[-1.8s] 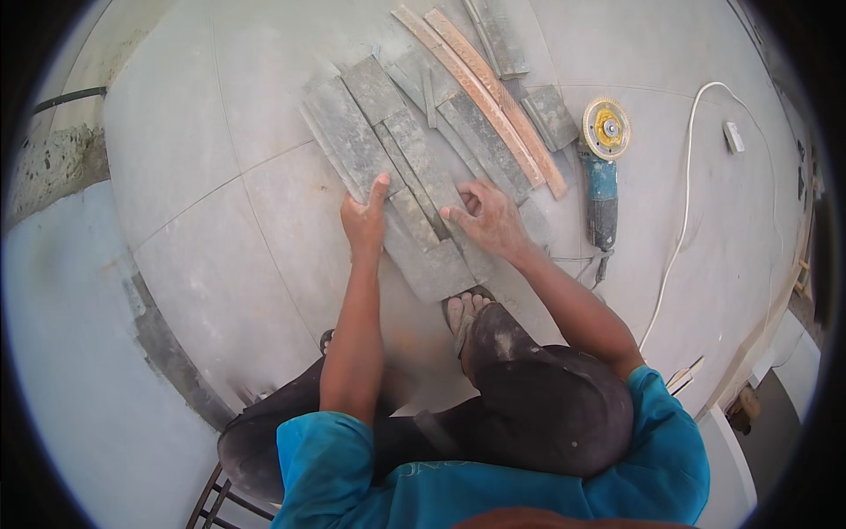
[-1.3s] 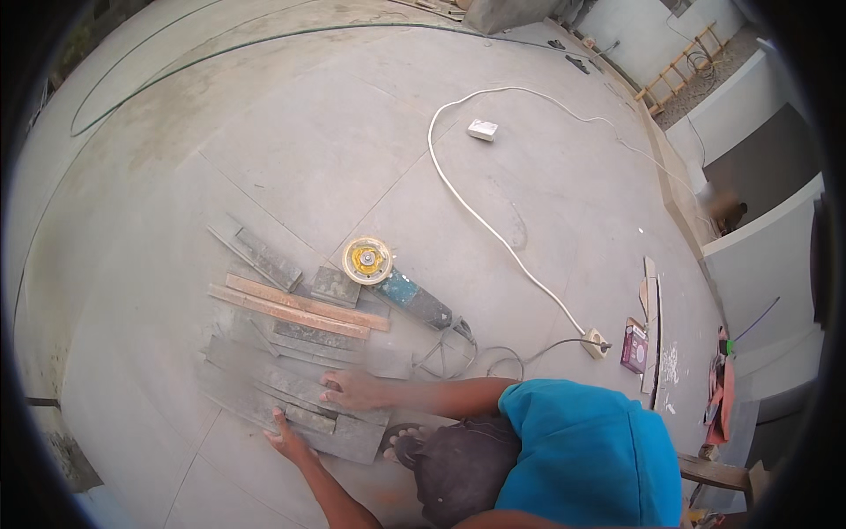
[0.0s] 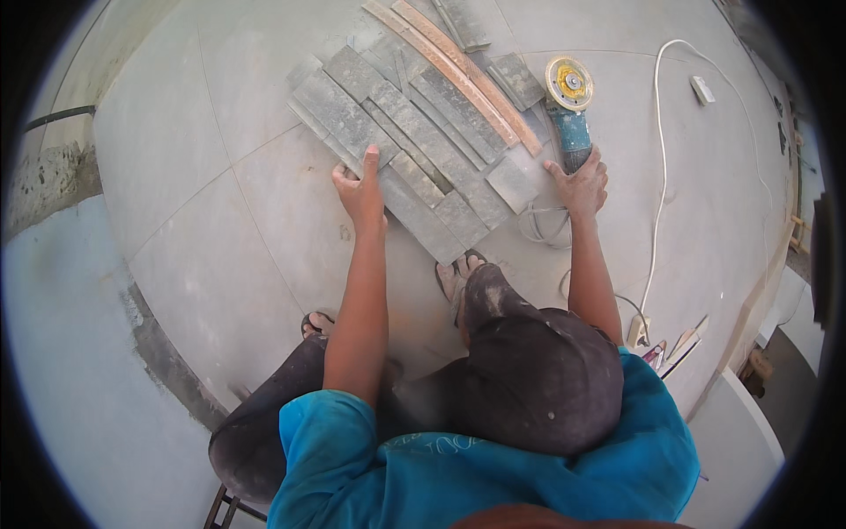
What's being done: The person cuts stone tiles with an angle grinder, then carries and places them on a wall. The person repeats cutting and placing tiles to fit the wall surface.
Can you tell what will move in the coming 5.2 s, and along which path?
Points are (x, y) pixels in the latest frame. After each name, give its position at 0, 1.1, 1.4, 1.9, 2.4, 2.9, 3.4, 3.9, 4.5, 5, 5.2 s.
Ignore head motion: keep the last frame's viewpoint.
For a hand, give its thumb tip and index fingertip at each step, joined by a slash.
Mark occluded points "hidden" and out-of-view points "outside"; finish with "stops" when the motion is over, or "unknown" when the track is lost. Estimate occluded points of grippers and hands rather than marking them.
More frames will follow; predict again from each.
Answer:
teal angle grinder: (571, 122) (763, 208) (746, 229) (636, 23) (724, 58) hidden hidden hidden hidden hidden hidden
left hand: (373, 145)/(346, 161) (625, 249)/(627, 174) (716, 197)/(686, 129) (700, 65)/(675, 28) unknown
right hand: (548, 168)/(593, 150) (771, 214)/(767, 167) (762, 208)/(754, 186) (737, 188)/(633, 148) (630, 291)/(592, 141) (618, 175)/(629, 88) (634, 92)/(700, 48) (683, 188)/(678, 177) (663, 279)/(660, 277) (692, 369)/(691, 356) (734, 376)/(740, 372)

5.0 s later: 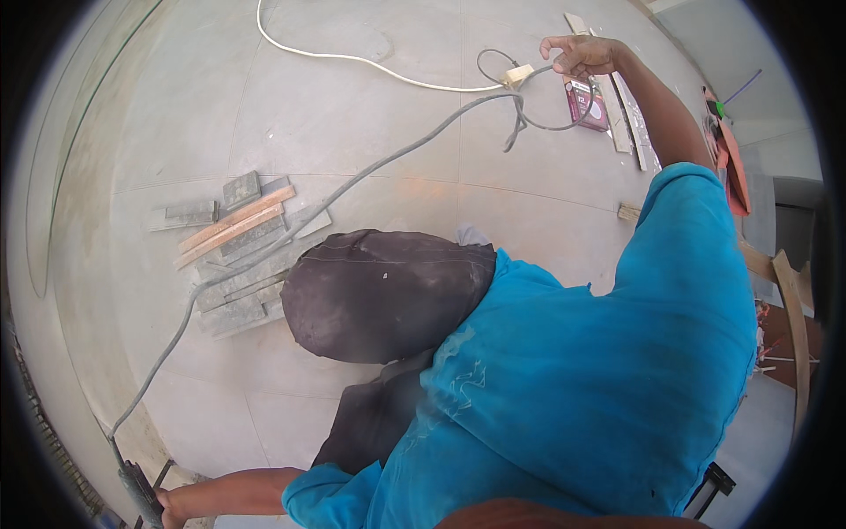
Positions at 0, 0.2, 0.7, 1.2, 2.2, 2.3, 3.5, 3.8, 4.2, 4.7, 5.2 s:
teal angle grinder: (140, 492) (139, 482) (127, 479) (223, 232) (220, 207) (219, 209) (202, 310) stops
left hand: (149, 520)/(147, 521) (149, 514)/(146, 513) (128, 498)/(109, 471) (241, 207)/(227, 217) (274, 242)/(283, 243) (272, 243)/(283, 243) (230, 312)/(248, 330) stops
right hand: (561, 71)/(546, 68) (610, 7)/outside (638, 55)/(640, 45) (280, 245)/(242, 203) (240, 241)/(236, 218) (240, 243)/(234, 219) (232, 312)/(222, 289) stops

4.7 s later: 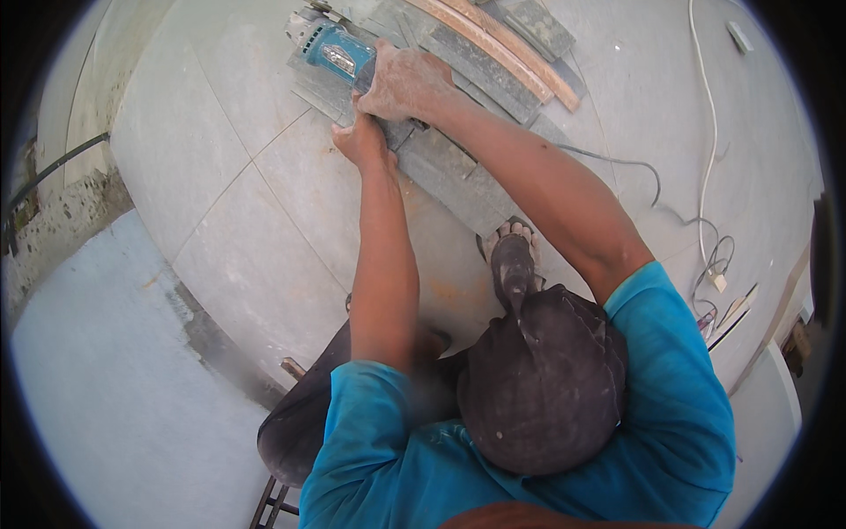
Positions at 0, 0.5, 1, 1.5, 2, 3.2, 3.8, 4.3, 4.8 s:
right hand: (362, 99)/(386, 60) (374, 101)/(389, 66) (374, 101)/(385, 65) (376, 99)/(385, 64) (374, 102)/(389, 65) (379, 110)/(392, 70) (382, 107)/(394, 72) stops

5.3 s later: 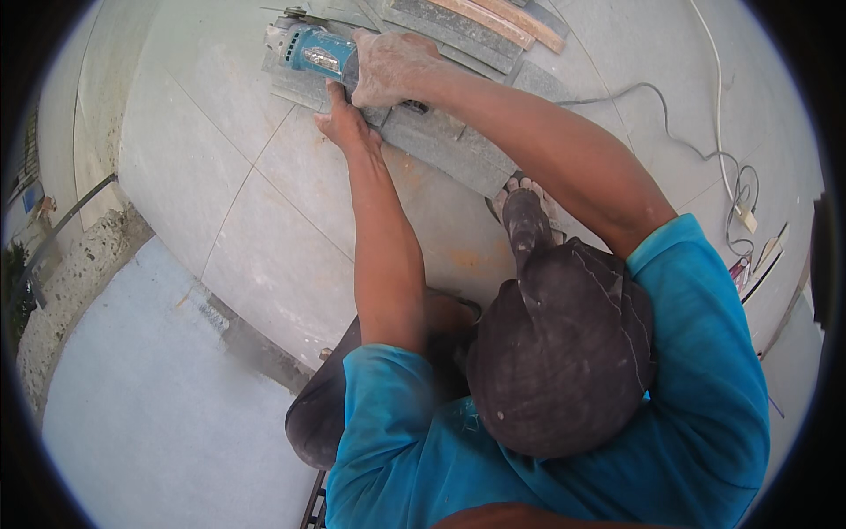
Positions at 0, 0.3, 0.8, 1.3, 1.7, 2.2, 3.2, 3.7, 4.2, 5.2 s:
teal angle grinder: (321, 53) (323, 52) (324, 52) (328, 52) (333, 54) (336, 53) (344, 55) (313, 45) (299, 45) (305, 48)
right hand: (367, 92)/(373, 56) (367, 95)/(373, 58) (373, 95)/(375, 58) (378, 96)/(380, 58) (383, 98)/(382, 55) (388, 97)/(386, 59) (399, 97)/(399, 64) (361, 87)/(368, 51) (347, 82)/(349, 45) (339, 89)/(351, 48)

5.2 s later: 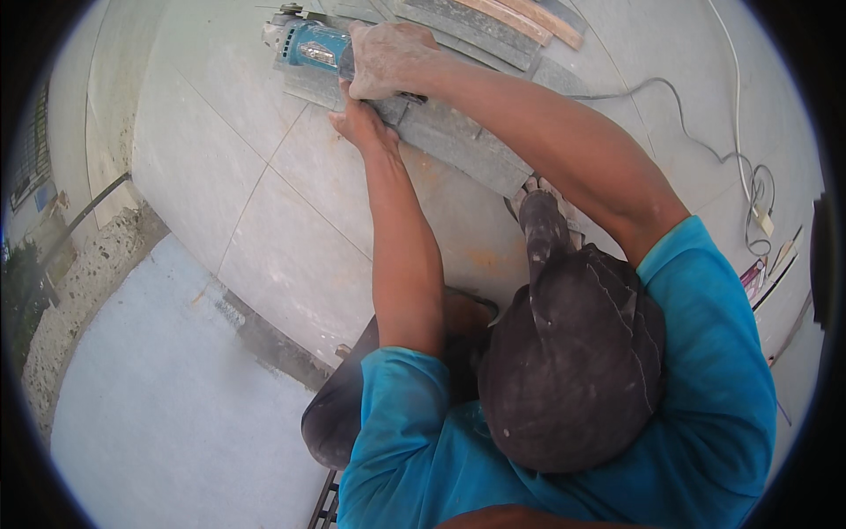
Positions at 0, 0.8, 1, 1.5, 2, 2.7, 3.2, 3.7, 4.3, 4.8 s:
teal angle grinder: (319, 46) (330, 51) (333, 50) (338, 51) (342, 52) (349, 55) (352, 58) (354, 56) (358, 57) (365, 59)
right hand: (356, 88)/(366, 46) (378, 91)/(384, 52) (382, 95)/(385, 53) (391, 95)/(393, 57) (394, 102)/(392, 55) (401, 103)/(400, 60) (404, 105)/(405, 61) (409, 106)/(405, 62) (414, 105)/(410, 65) (422, 105)/(417, 69)

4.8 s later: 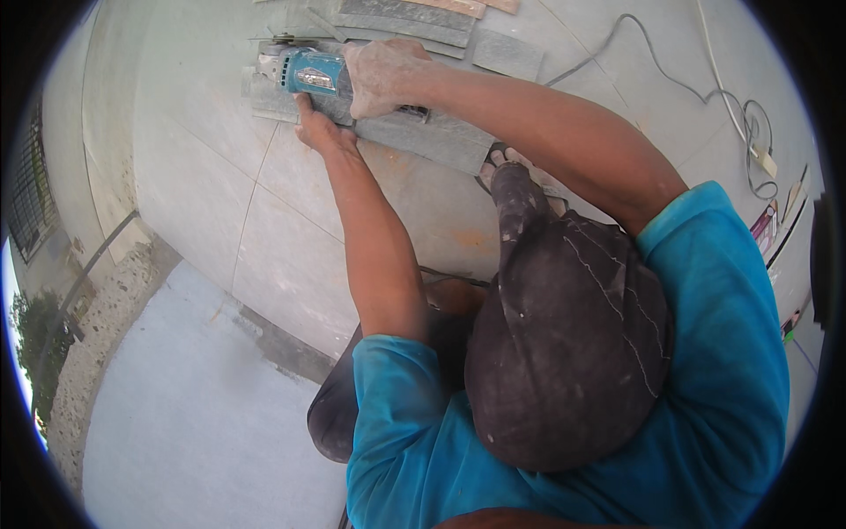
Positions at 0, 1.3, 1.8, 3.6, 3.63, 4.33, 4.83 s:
teal angle grinder: (313, 73) outside outside outside outside outside outside
grey stacked-stone tile panel: (383, 127) (383, 127) (383, 127) (379, 100) (375, 98) (370, 101) (343, 104)
left hand: (298, 90)/(310, 101) (490, 101)/(424, 72) (518, 100)/(460, 65) (347, 97)/(344, 133) (347, 96)/(342, 135) (361, 95)/(355, 136) (304, 110)/(324, 100)
right hand: (371, 102)/(364, 71) (416, 53)/(414, 20) (449, 45)/(450, 16) (410, 30)/outside (409, 29)/outside (418, 26)/outside (438, 3)/outside

